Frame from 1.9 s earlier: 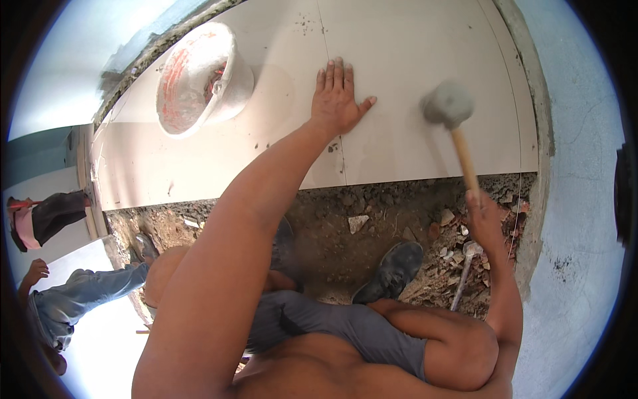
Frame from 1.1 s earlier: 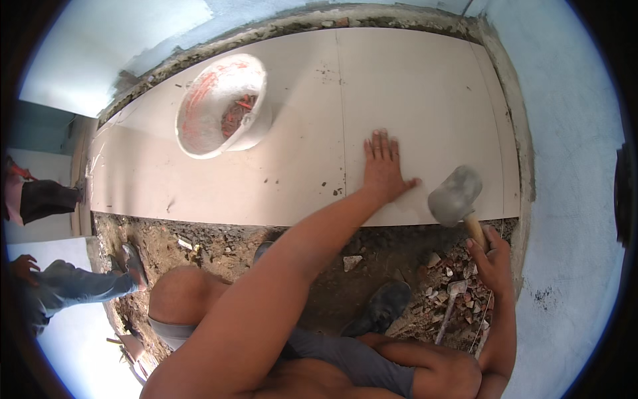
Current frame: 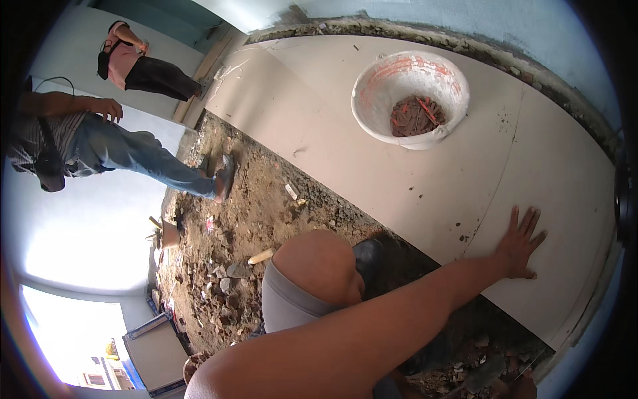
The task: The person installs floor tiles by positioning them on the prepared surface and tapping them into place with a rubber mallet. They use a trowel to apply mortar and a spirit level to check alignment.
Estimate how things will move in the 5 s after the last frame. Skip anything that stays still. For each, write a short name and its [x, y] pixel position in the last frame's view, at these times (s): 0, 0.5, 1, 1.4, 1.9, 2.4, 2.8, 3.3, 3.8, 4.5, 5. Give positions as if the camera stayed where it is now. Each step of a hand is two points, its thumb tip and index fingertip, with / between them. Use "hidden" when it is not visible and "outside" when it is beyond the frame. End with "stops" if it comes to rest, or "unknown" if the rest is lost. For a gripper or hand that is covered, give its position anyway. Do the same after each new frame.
rubber mallet with wooden handle: [498, 386] [536, 339] [520, 345] [484, 382] [505, 362] [523, 339] [526, 334] [542, 348] hidden [596, 295] [588, 259]
left hand: [534, 279]/[545, 231] [478, 272]/[525, 237] [483, 279]/[527, 240] [508, 273]/[530, 235] [485, 262]/[523, 234] [450, 267]/[509, 234] [453, 257]/[506, 235] [453, 258]/[507, 238] [453, 263]/[506, 239] [459, 261]/[512, 231] unknown
right hand: [505, 386]/[513, 372] [518, 365]/[525, 359] [500, 361]/[504, 356] outside/[488, 394] [496, 395]/[514, 381] [489, 371]/[493, 368] [492, 366]/[498, 359] [509, 370]/[500, 366] [537, 379]/[526, 373] [560, 336]/[547, 342] [569, 294]/[560, 299]

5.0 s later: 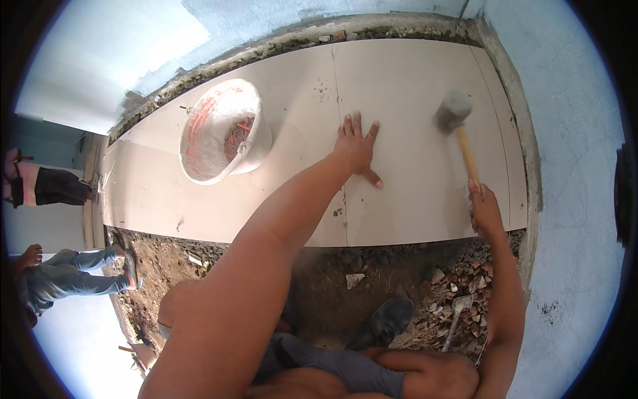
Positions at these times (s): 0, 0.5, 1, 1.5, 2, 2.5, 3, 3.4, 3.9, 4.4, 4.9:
rubber mallet with wooden handle: [461, 135] [431, 94] [485, 118] [510, 155] [513, 107] [472, 76] [432, 114] stops
right hand: [480, 174]/[477, 185] [456, 153]/[457, 158] [493, 173]/[488, 191] [502, 201]/[499, 211] [507, 156]/[501, 173] [468, 123]/[471, 133] [479, 144]/[487, 148] [484, 146]/[496, 144] [469, 144]/[474, 143] [446, 186]/[458, 176] [463, 200]/[478, 194]

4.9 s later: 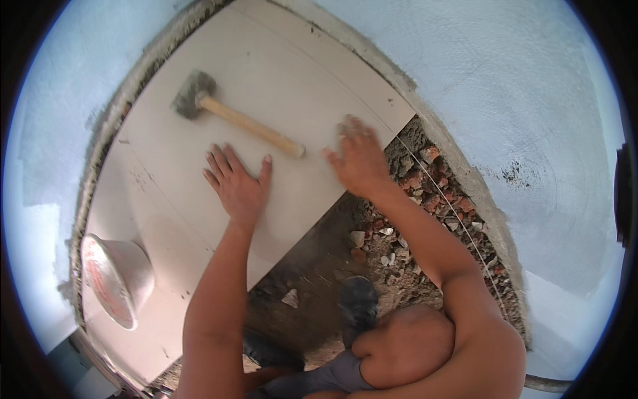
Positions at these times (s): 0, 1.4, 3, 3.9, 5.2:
rubber mallet with wooden handle: [221, 110] [214, 112] [278, 13] [285, 76] [272, 110]
right hand: [324, 150]/[337, 127] [298, 151]/[298, 129] [300, 61]/[304, 65] [334, 98]/[340, 99] [343, 219]/[327, 195]

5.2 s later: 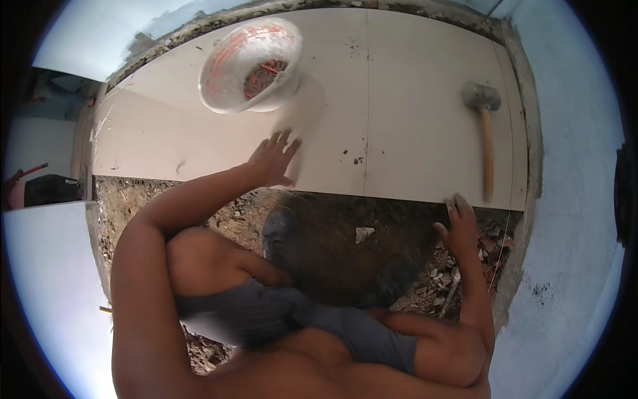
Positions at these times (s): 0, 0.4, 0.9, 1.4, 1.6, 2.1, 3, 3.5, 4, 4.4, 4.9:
left hand: [286, 186]/[294, 140] [308, 190]/[309, 142] [335, 203]/[356, 193] [343, 201]/[364, 195] [344, 201]/[366, 192] [346, 205]/[370, 194] [343, 204]/[369, 185] [343, 202]/[370, 192] [336, 206]/[362, 192] [335, 204]/[364, 190] [326, 200]/[360, 188]
right hand: [439, 221]/[449, 197] [441, 210]/[452, 192] [442, 206]/[453, 192] [445, 206]/[453, 192] [448, 205]/[457, 191] [439, 224]/[443, 220] [419, 232]/[423, 232] [424, 224]/[428, 226] [424, 227]/[427, 220] [451, 205]/[444, 218] [437, 210]/[431, 224]

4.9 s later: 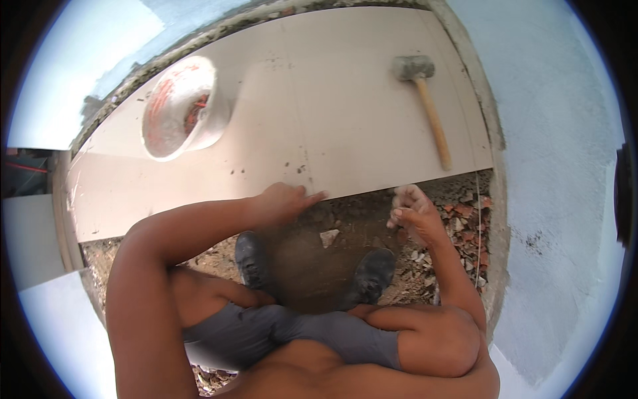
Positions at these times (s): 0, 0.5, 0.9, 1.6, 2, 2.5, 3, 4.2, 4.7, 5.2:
left hand: [291, 213]/[321, 192] [295, 214]/[314, 191] [299, 225]/[314, 195] [305, 214]/[322, 191] [291, 211]/[309, 183] [280, 193]/[283, 165] [273, 197]/[268, 159] [262, 200]/[258, 157] [266, 202]/[261, 159] [272, 191]/[275, 160]
right hand: [400, 194]/[398, 209] [391, 222]/[400, 224] [389, 226]/[397, 223] [399, 224]/[400, 219] [394, 217]/[395, 211] [399, 221]/[396, 215] [395, 217]/[399, 212] unknown

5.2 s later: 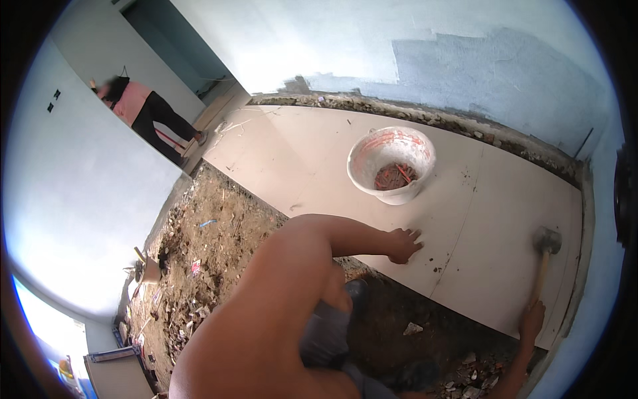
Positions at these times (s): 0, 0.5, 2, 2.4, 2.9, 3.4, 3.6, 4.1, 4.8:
rubber mallet with wooden handle: [543, 265] [550, 271] [563, 215] [538, 207] [551, 193] [578, 228] [570, 247] [583, 197] [581, 205]
left hand: [408, 262]/[425, 242] [467, 263]/[483, 235] unknown
right hand: [533, 307]/[542, 301] [538, 309]/[540, 308] [560, 246]/[556, 260] [543, 238]/[541, 251] [551, 239]/[544, 255] [564, 273]/[553, 290] [567, 274]/[561, 288] [576, 237]/[569, 251] [572, 243]/[567, 252]

